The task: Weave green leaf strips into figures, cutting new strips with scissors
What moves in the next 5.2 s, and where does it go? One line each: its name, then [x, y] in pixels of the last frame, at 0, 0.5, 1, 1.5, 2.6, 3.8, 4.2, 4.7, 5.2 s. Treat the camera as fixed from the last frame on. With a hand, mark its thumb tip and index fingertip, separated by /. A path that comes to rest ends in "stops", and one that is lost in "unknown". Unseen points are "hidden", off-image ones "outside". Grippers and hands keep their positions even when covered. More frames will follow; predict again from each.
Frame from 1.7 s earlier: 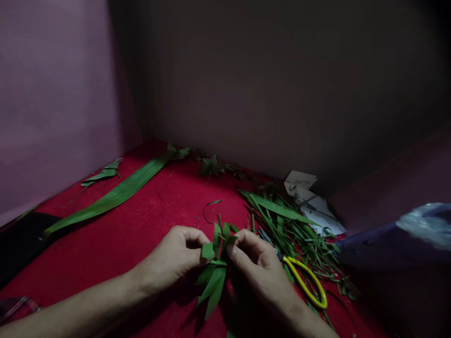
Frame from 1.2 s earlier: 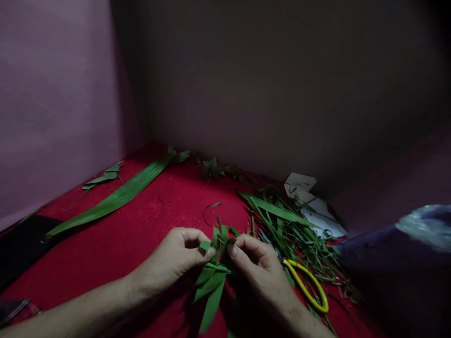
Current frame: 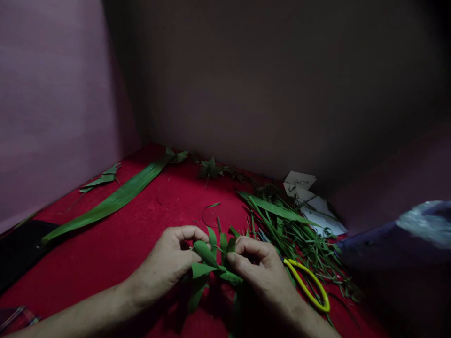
woven green leaf figure: [214, 264] [214, 266] [216, 271] [216, 271] [218, 273] [214, 270] [213, 271] [215, 267] [222, 264]
left hand: [217, 253]/[207, 252] [217, 258]/[210, 257] [222, 254]/[210, 259] [221, 252]/[208, 258] [223, 258]/[211, 262] [226, 261]/[219, 265] [225, 264]/[217, 271] [217, 248]/[209, 257] [217, 244]/[212, 252]
right hand: [230, 256]/[242, 272] [231, 261]/[245, 277] [229, 257]/[237, 267] [230, 257]/[235, 269] [228, 257]/[231, 269] [229, 257]/[234, 270] [226, 260]/[232, 272] [224, 254]/[230, 257] [228, 252]/[234, 262]

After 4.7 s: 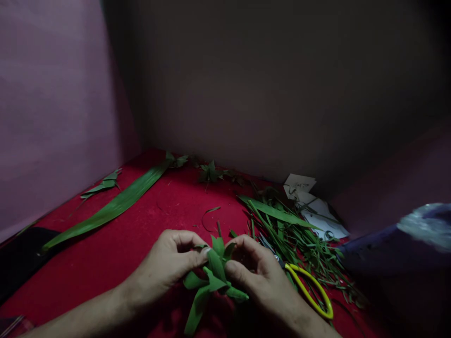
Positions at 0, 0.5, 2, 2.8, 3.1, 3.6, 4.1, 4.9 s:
woven green leaf figure: [215, 273] [221, 269] [219, 274] [218, 283] [217, 285] stops
left hand: [217, 254]/[209, 263] [216, 250]/[212, 258] [214, 246]/[202, 264] [218, 255]/[203, 270] stops
right hand: [224, 260]/[230, 262] [228, 257]/[234, 268] [234, 271]/[235, 281] [225, 273]/[230, 286] [226, 271]/[229, 287] [227, 270]/[228, 284] [233, 268]/[228, 284] [221, 276]/[224, 287]

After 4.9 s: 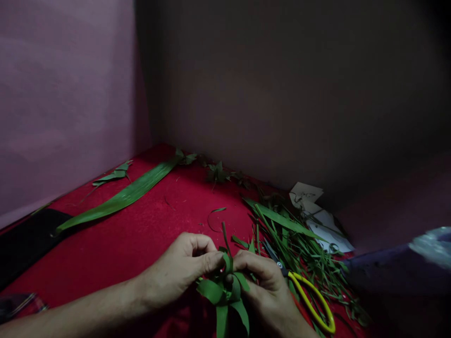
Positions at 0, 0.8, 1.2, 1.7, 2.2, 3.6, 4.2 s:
woven green leaf figure: [225, 286] [228, 272] [228, 271] [228, 275] [228, 276] [229, 272] [228, 271]
left hand: [230, 253]/[212, 269] [225, 251]/[215, 261] [228, 250]/[216, 261] [228, 254]/[217, 265] [231, 256]/[220, 267] [224, 250]/[213, 260] [216, 265]/[205, 293]
right hand: [229, 275]/[231, 287] [239, 265]/[241, 279] [240, 264]/[241, 278] [241, 267]/[242, 281] [242, 268]/[242, 280] [241, 260]/[247, 274] [242, 257]/[243, 268]

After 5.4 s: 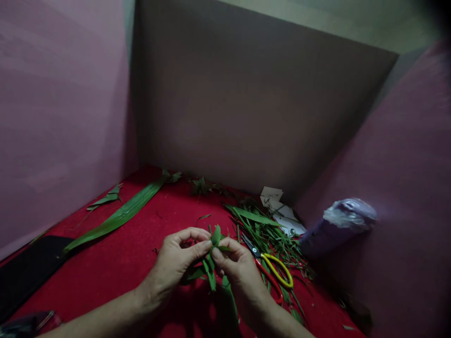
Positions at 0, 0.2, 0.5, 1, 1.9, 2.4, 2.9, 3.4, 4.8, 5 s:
woven green leaf figure: [210, 258] [208, 261] [211, 264] [210, 273] [211, 271] [212, 274] [213, 273] [213, 275] [215, 274] [215, 270]
scissors with red and yellow handles: [265, 264] [265, 264] [260, 259] [258, 262] [280, 274] [253, 285] [251, 280] [251, 281] [262, 270] [266, 252]
left hand: [214, 243]/[210, 244] [214, 243]/[211, 245] [217, 245]/[211, 249] [221, 255]/[214, 260] stops
right hand: [213, 252]/[217, 257] [209, 253]/[208, 254] [264, 264]/[259, 265] [270, 274]/[259, 257] [274, 286]/[269, 266] [248, 296]/[245, 269] [256, 288]/[246, 267] [258, 287]/[245, 266] [255, 280]/[257, 259] [270, 257]/[265, 243]

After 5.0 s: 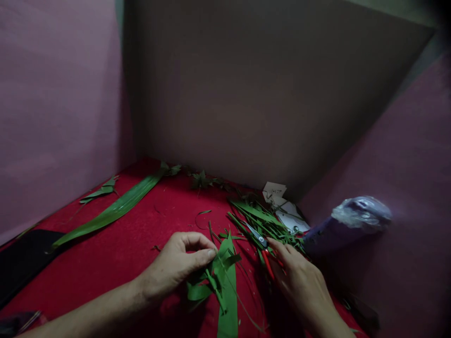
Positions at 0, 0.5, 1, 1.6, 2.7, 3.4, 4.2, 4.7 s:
woven green leaf figure: [215, 272] [219, 272] [220, 266] [214, 272] [213, 276] [215, 282] stops
left hand: [221, 252]/[215, 258] [222, 249]/[218, 255] [220, 252]/[215, 249] [215, 249]/[209, 258] [219, 248]/[213, 261] [219, 255]/[210, 269] [217, 258]/[207, 274] [220, 257]/[208, 274]
right hand: [273, 256]/[267, 241] [229, 267]/[228, 266] [230, 259]/[233, 264] [224, 261]/[231, 270] [224, 269]/[234, 276] [224, 270]/[232, 277] [222, 272]/[228, 278] [222, 274]/[228, 282]

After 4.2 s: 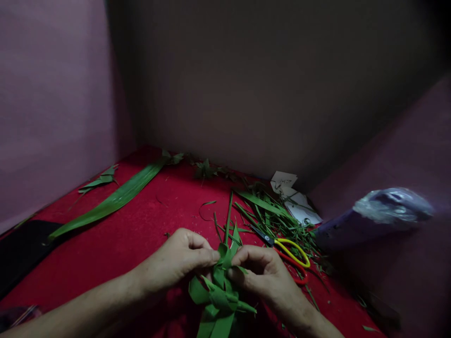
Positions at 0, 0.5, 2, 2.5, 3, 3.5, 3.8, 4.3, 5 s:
woven green leaf figure: [221, 284] [220, 284] [225, 275] [225, 276] [225, 278] [224, 279] [225, 278] [224, 279] [220, 281]
left hand: [223, 255]/[211, 272] [226, 255]/[212, 271] [223, 252]/[216, 263] [223, 258]/[215, 263] [222, 260]/[214, 264] [222, 262]/[215, 264] [223, 259]/[215, 264] [221, 257]/[211, 260] [222, 261]/[210, 264]
right hand: [229, 273]/[235, 277] [228, 274]/[234, 281] [233, 263]/[239, 273] [235, 261]/[237, 270] [235, 265]/[237, 274] [233, 264]/[236, 274] [234, 263]/[238, 273] [238, 269]/[236, 278] [234, 273]/[233, 281]

